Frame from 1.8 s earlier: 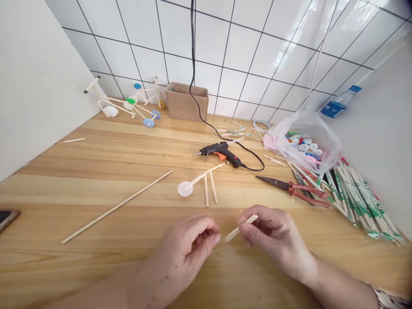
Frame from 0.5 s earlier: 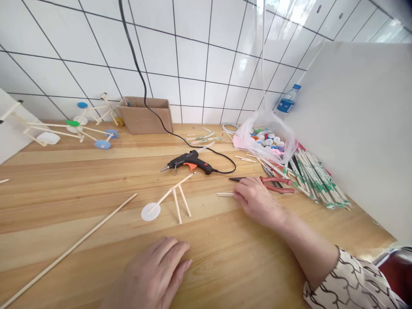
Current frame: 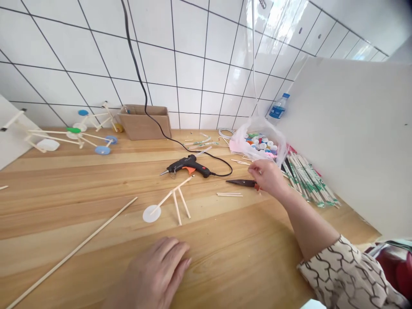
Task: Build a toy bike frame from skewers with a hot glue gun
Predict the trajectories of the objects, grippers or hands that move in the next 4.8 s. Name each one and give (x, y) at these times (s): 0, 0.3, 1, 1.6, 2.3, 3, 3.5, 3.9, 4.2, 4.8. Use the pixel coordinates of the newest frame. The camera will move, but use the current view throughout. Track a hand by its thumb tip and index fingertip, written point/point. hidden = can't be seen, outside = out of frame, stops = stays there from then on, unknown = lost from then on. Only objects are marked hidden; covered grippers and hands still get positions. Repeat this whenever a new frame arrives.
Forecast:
short wooden stick: hidden hidden (214, 203) (191, 227) (186, 222) stops
left hand: (184, 259)/(191, 255) (180, 259)/(188, 262) (176, 248)/(184, 253) (176, 234)/(180, 239) (174, 228)/(177, 235) (173, 227)/(176, 231) (174, 229)/(177, 231) (173, 227)/(176, 235) (173, 226)/(175, 236) (175, 226)/(174, 238)
right hand: (249, 172)/(246, 176) (258, 163)/(257, 166) (217, 199)/(215, 202) (203, 220)/(200, 221) (195, 215)/(197, 220) (195, 214)/(196, 218) (202, 207)/(195, 210) (196, 211)/(181, 210) (192, 215)/(178, 213) (195, 216)/(179, 214)

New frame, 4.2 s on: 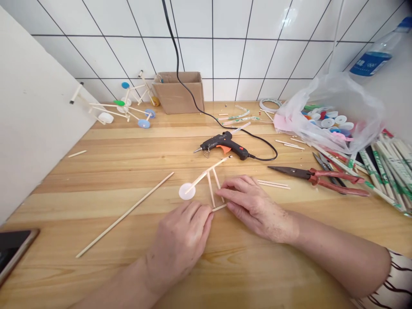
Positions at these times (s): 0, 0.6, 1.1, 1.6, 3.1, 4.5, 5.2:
left hand: (209, 211)/(210, 220) (210, 211)/(209, 222) (208, 212)/(208, 222) (209, 212)/(208, 219) (210, 211)/(209, 221) (211, 212)/(209, 221) (211, 217)/(219, 203)
right hand: (229, 203)/(213, 197) (232, 204)/(214, 198) (233, 206)/(216, 197) (232, 205)/(215, 197) (231, 204)/(216, 196) (232, 202)/(215, 195) (235, 201)/(229, 200)

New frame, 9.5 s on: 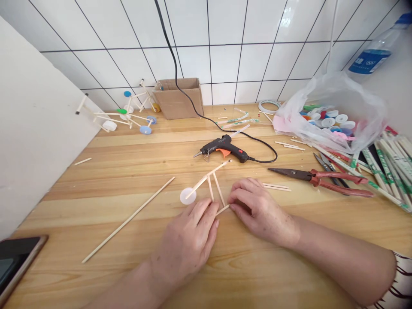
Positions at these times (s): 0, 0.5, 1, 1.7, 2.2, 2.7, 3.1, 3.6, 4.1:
right hand: (233, 202)/(230, 208) (233, 202)/(231, 207) (233, 202)/(231, 207) (233, 202)/(231, 207) (233, 203)/(231, 207) (234, 206)/(217, 202) stops

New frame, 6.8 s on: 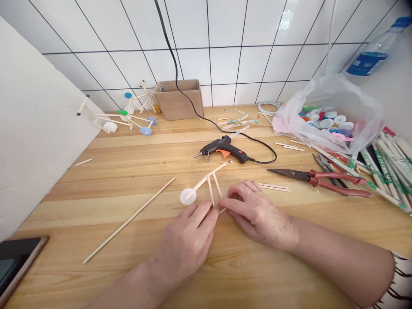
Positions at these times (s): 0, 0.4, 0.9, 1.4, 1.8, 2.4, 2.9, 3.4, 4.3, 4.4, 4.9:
skewer bike frame with white wheel: (205, 179) (205, 179) (205, 179) (205, 179) (205, 179) (205, 179) (205, 179) (207, 179) (205, 175) (204, 174) (204, 163)
left hand: (210, 221)/(224, 209) (210, 222)/(225, 209) (210, 221)/(222, 212) (209, 222)/(223, 211) (209, 222)/(222, 212) (210, 222)/(221, 212) (203, 221)/(213, 212) (203, 187)/(200, 181) (202, 173)/(203, 175) (200, 173)/(201, 173) (200, 161)/(195, 160)
right hand: (235, 207)/(219, 207) (234, 208)/(220, 208) (235, 208)/(220, 208) (235, 208)/(220, 208) (235, 208)/(221, 208) (235, 208)/(222, 207) (233, 206)/(226, 200) (233, 207)/(231, 209) (234, 209)/(234, 215) stops

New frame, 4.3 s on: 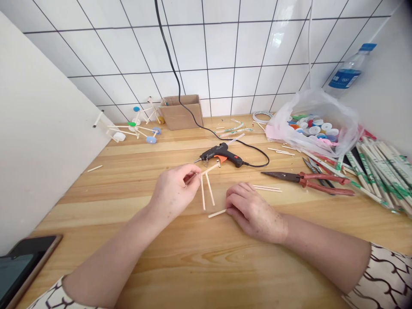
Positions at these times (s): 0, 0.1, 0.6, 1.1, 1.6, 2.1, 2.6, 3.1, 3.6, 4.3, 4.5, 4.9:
short wooden stick: (219, 213) (219, 213) (220, 211) (220, 211) (220, 213) (223, 212) (224, 209) (238, 187) (236, 175) stops
skewer bike frame with white wheel: (203, 178) (202, 177) (203, 166) (204, 167) (209, 170) (212, 170) (211, 172) (205, 172) stops
left hand: (201, 175)/(201, 177) (199, 175)/(200, 176) (198, 164)/(195, 164) (204, 170)/(198, 168) (202, 174)/(201, 173) (204, 175)/(202, 170) (205, 175)/(206, 173) (202, 173)/(199, 177) (206, 174)/(200, 179) stops
right hand: (229, 207)/(229, 213) (230, 207)/(230, 213) (230, 205)/(229, 212) (230, 206)/(228, 211) (230, 206)/(229, 213) (232, 208)/(231, 214) (235, 205)/(233, 212) (240, 192)/(236, 196) (233, 182)/(233, 183) stops

